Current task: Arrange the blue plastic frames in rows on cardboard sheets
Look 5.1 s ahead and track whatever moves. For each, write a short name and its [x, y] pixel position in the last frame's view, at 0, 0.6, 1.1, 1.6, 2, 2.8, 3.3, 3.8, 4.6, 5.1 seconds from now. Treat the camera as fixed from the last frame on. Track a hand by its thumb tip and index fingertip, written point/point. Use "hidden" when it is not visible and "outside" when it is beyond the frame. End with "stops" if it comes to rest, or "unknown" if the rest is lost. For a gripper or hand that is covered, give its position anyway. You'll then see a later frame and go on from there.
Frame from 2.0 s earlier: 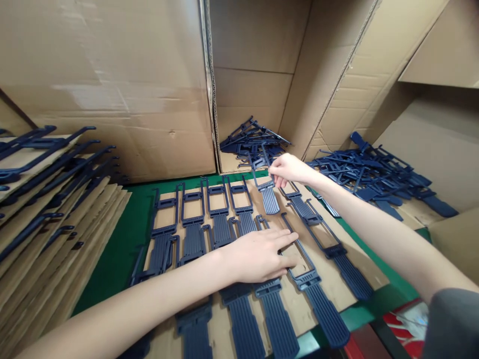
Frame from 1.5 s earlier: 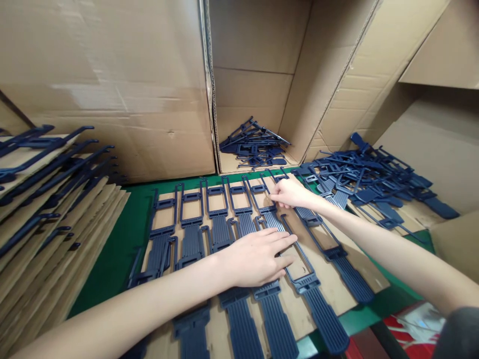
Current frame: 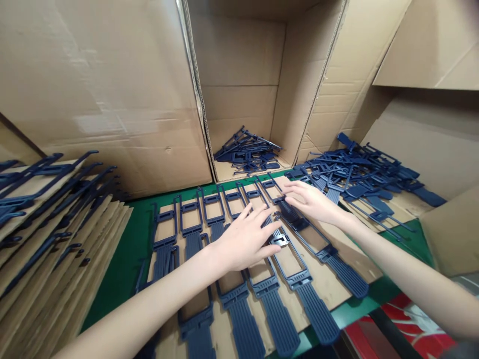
blue plastic frame: [326, 254] [319, 258] stops
blue plastic frame: hidden [317, 193] [310, 188] [303, 193] [300, 199] stops
blue plastic frame: hidden hidden hidden hidden hidden hidden [315, 183] [310, 184] [354, 168] [328, 238]
left hand: [282, 250]/[283, 225] [299, 227]/[296, 205] [296, 226]/[296, 205] [296, 226]/[297, 210] stops
right hand: [287, 199]/[282, 196] [313, 229]/[307, 229] [313, 191]/[315, 189] [307, 186]/[307, 182] [302, 195]/[301, 191] [306, 190]/[301, 190] [308, 172]/[304, 173] [301, 171]/[300, 169] [366, 160]/[352, 166] [331, 240]/[315, 241]

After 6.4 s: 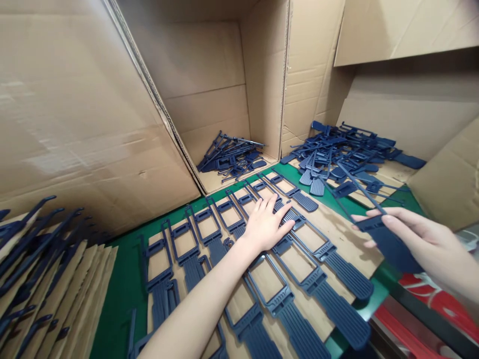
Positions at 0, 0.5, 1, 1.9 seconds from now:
blue plastic frame: [372, 222] [355, 238] [347, 236] [348, 235]
right hand: [379, 221]/[367, 216] [360, 229]/[357, 223] [352, 231]/[349, 227] [401, 240]/[389, 233]

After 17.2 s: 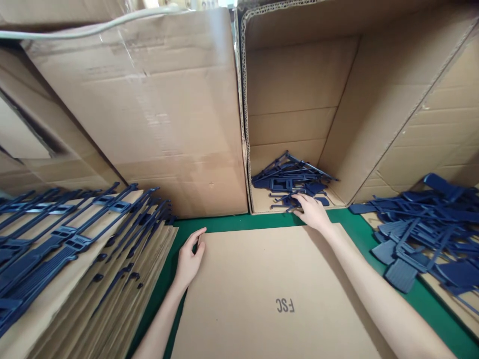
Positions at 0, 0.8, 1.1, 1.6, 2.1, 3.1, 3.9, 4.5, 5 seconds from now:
blue plastic frame: [302, 202] [303, 207] [301, 210] [300, 214] [286, 230] [225, 284] [212, 289] [213, 275] [215, 266]
left hand: [203, 241]/[206, 230] [204, 239]/[206, 231] [203, 241]/[207, 234] [203, 242]/[209, 237] [205, 244]/[213, 238] [205, 246]/[213, 239] [207, 244]/[208, 229] [207, 237]/[210, 228] [209, 229]/[213, 222]
right hand: [298, 209]/[292, 196] [302, 203]/[295, 194] [300, 204]/[295, 201] [296, 210]/[292, 210] [282, 211]/[283, 206] [232, 297]/[228, 286] [236, 304]/[219, 300] [242, 280]/[222, 282] [242, 263]/[226, 265]

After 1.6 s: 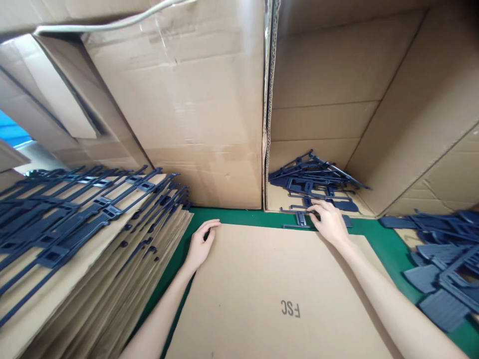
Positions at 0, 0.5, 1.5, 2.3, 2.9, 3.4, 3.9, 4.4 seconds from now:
blue plastic frame: [317, 217] [298, 232] [229, 274] [217, 276] [219, 263] [222, 255] stops
blue plastic frame: [329, 200] [329, 200] [329, 200] [329, 200] [329, 200] [329, 200] [329, 205] [307, 218]
left hand: [213, 230]/[220, 227] [215, 232]/[223, 228] [215, 234]/[223, 229] [217, 233]/[219, 219] [217, 226]/[221, 219] [220, 219]/[225, 213] stops
right hand: [313, 212]/[308, 212] [297, 211]/[299, 205] [236, 287]/[232, 275] [239, 294]/[223, 288] [247, 273]/[227, 271] [248, 256]/[232, 256] [319, 211]/[316, 207] [303, 202]/[304, 204]

